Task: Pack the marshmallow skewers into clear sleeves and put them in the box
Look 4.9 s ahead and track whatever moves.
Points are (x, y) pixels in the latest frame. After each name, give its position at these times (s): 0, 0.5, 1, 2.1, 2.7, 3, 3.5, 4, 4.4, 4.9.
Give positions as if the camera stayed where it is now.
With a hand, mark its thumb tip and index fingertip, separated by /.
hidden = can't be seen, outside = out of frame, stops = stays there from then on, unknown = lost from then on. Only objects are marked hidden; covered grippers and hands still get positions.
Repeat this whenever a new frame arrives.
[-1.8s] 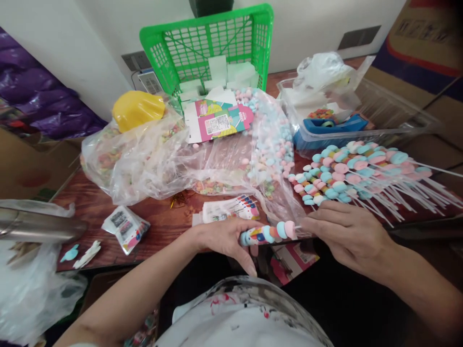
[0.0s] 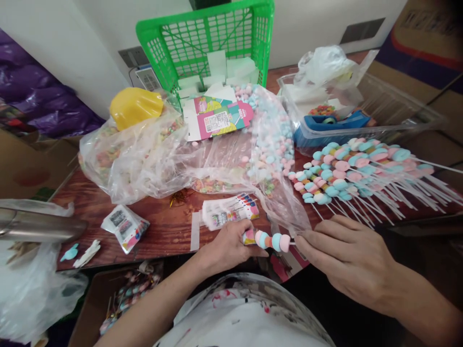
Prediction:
pastel marshmallow skewer: (263, 240) (264, 240) (260, 229) (250, 227) (250, 229) (249, 239) (237, 224) (248, 245) (244, 249) (227, 263)
clear printed sleeve: (249, 236) (252, 239) (249, 231) (246, 228) (251, 229) (252, 237) (238, 222) (248, 245) (244, 249) (226, 265)
left hand: (267, 256)/(253, 243) (272, 261)/(258, 242) (263, 242)/(253, 231) (262, 261)/(257, 237) (266, 245)/(266, 238) (262, 224)/(262, 238) (241, 206)/(246, 201) (248, 226)/(250, 234) (256, 227)/(254, 240) (244, 246)/(242, 257)
right hand: (315, 249)/(296, 247) (314, 236)/(292, 244) (311, 221)/(293, 230) (281, 214)/(272, 223) (275, 217)/(263, 223) (274, 217)/(273, 231) (246, 214)/(242, 211) (246, 223)/(242, 222) (256, 214)/(263, 217) (252, 234)/(248, 240)

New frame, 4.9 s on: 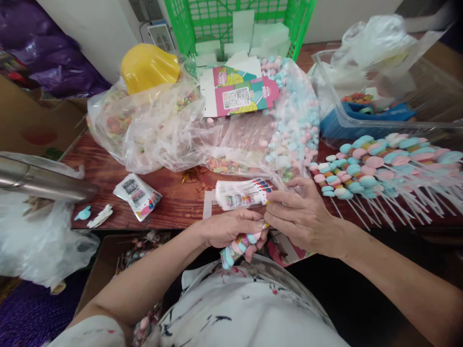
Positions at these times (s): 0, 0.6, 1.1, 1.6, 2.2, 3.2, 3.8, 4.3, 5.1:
pastel marshmallow skewer: (246, 241) (194, 254) (158, 241) (149, 242) (190, 222) (220, 235) (228, 257) (262, 187) (206, 240)
clear printed sleeve: (245, 243) (192, 256) (157, 242) (148, 245) (189, 224) (218, 236) (226, 255) (262, 186) (205, 242)
gold twist tie: hidden hidden hidden hidden (191, 194) (236, 217) (252, 191) (267, 168) (216, 211)
left hand: (269, 227)/(261, 238) (215, 240)/(214, 242) (164, 221)/(171, 224) (153, 221)/(159, 223) (200, 203)/(203, 206) (237, 227)/(237, 230) (252, 261)/(247, 260) (266, 228)/(273, 233) (214, 223)/(219, 228)
right hand: (273, 217)/(266, 222) (228, 234)/(214, 236) (186, 187)/(188, 190) (193, 188)/(194, 192) (208, 200)/(190, 201) (251, 222)/(240, 232) (254, 260)/(249, 262) (277, 176)/(276, 186) (220, 210)/(224, 221)

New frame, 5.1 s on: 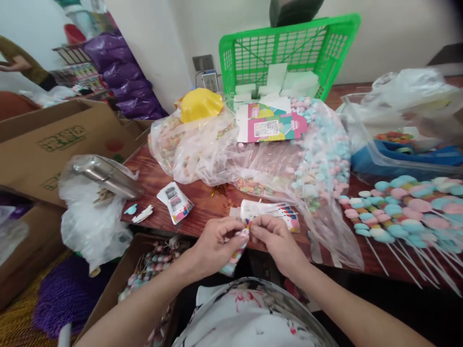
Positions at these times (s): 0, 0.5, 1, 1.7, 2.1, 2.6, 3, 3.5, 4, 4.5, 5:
pastel marshmallow skewer: hidden hidden hidden (360, 231) (362, 243) (365, 245) (342, 239) (317, 233) (299, 234) (301, 227) (308, 248)
clear printed sleeve: hidden hidden hidden (271, 209) (274, 208) (275, 210) (275, 209) (275, 210) (279, 225) (290, 224) (304, 248)
left hand: (246, 235)/(249, 242) (257, 242)/(262, 233) (271, 218)/(273, 222) (273, 220)/(276, 221) (273, 217)/(274, 221) (272, 218)/(274, 223) (273, 219)/(269, 219) (274, 220)/(269, 219) (274, 223)/(271, 224) (292, 232)/(300, 220) (330, 280)/(316, 262)
right hand: (250, 225)/(253, 237) (293, 243)/(288, 249) (392, 246)/(395, 252) (403, 244)/(393, 250) (390, 242)/(387, 250) (398, 252)/(385, 257) unknown

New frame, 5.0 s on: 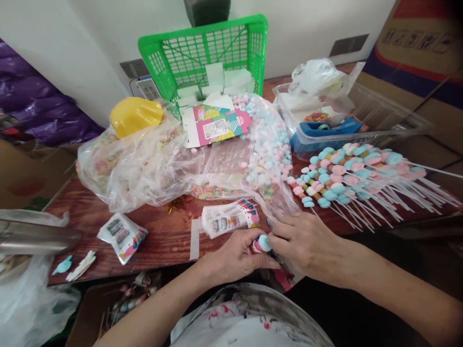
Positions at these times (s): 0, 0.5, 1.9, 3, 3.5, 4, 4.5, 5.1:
pastel marshmallow skewer: (260, 244) (262, 246) (267, 258) (265, 264) (267, 278) (265, 272) (271, 262) (275, 267)
clear printed sleeve: (257, 246) (257, 247) (264, 261) hidden (263, 278) (260, 274) (268, 265) (272, 269)
left hand: (280, 270)/(271, 255) (262, 263)/(257, 253) (288, 302)/(277, 277) unknown
right hand: (277, 244)/(275, 248) (300, 239)/(290, 240) (286, 241)/(293, 250) (297, 268)/(293, 275) (297, 287)/(298, 289) (298, 268)/(285, 266) (305, 256)/(293, 252) (303, 264)/(295, 262)

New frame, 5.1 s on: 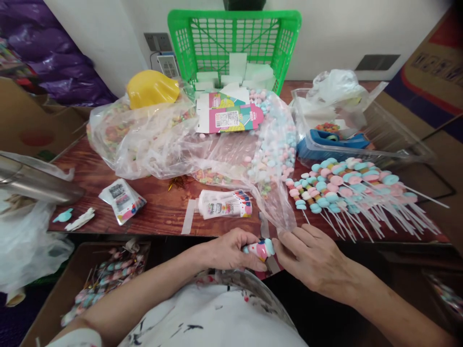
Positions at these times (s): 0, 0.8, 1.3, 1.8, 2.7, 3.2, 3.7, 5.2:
pastel marshmallow skewer: (258, 250) (253, 246) (250, 245) (245, 247) (248, 235) (247, 242) (236, 235) (208, 260)
clear printed sleeve: (255, 251) (251, 247) (247, 246) (242, 248) (249, 235) (248, 242) (238, 235) (206, 262)
left hand: (269, 273)/(264, 265) (268, 280)/(259, 260) (257, 275)/(252, 253) (244, 280)/(252, 270) (253, 251)/(251, 245) (261, 273)/(250, 257) (243, 225)/(244, 238) (228, 238)/(226, 254)
right hand: (284, 251)/(277, 249) (278, 247)/(269, 247) (283, 238)/(270, 241) (288, 249)/(272, 243) (271, 236)/(264, 237) (281, 231)/(269, 242) (255, 219)/(251, 227) (240, 230)/(230, 233)

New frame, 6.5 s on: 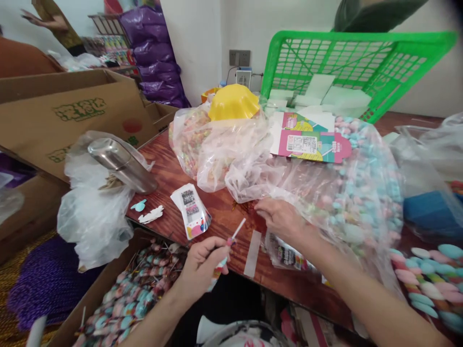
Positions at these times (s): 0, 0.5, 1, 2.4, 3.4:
pastel marshmallow skewer: (219, 266) (223, 267) (227, 265) (269, 262) (364, 321)
clear printed sleeve: (218, 269) (222, 272) (226, 269) (268, 265) (360, 322)
gold twist tie: hidden (259, 209) (259, 207) hidden (373, 302)
left hand: (230, 246)/(230, 256) (230, 247)/(229, 248) (236, 244)/(233, 246) (285, 244)/(286, 246) (398, 335)/(381, 335)
right hand: (260, 211)/(255, 215) (265, 206)/(260, 211) (272, 209)/(263, 207) (300, 249)/(282, 241) (388, 330)/(375, 332)

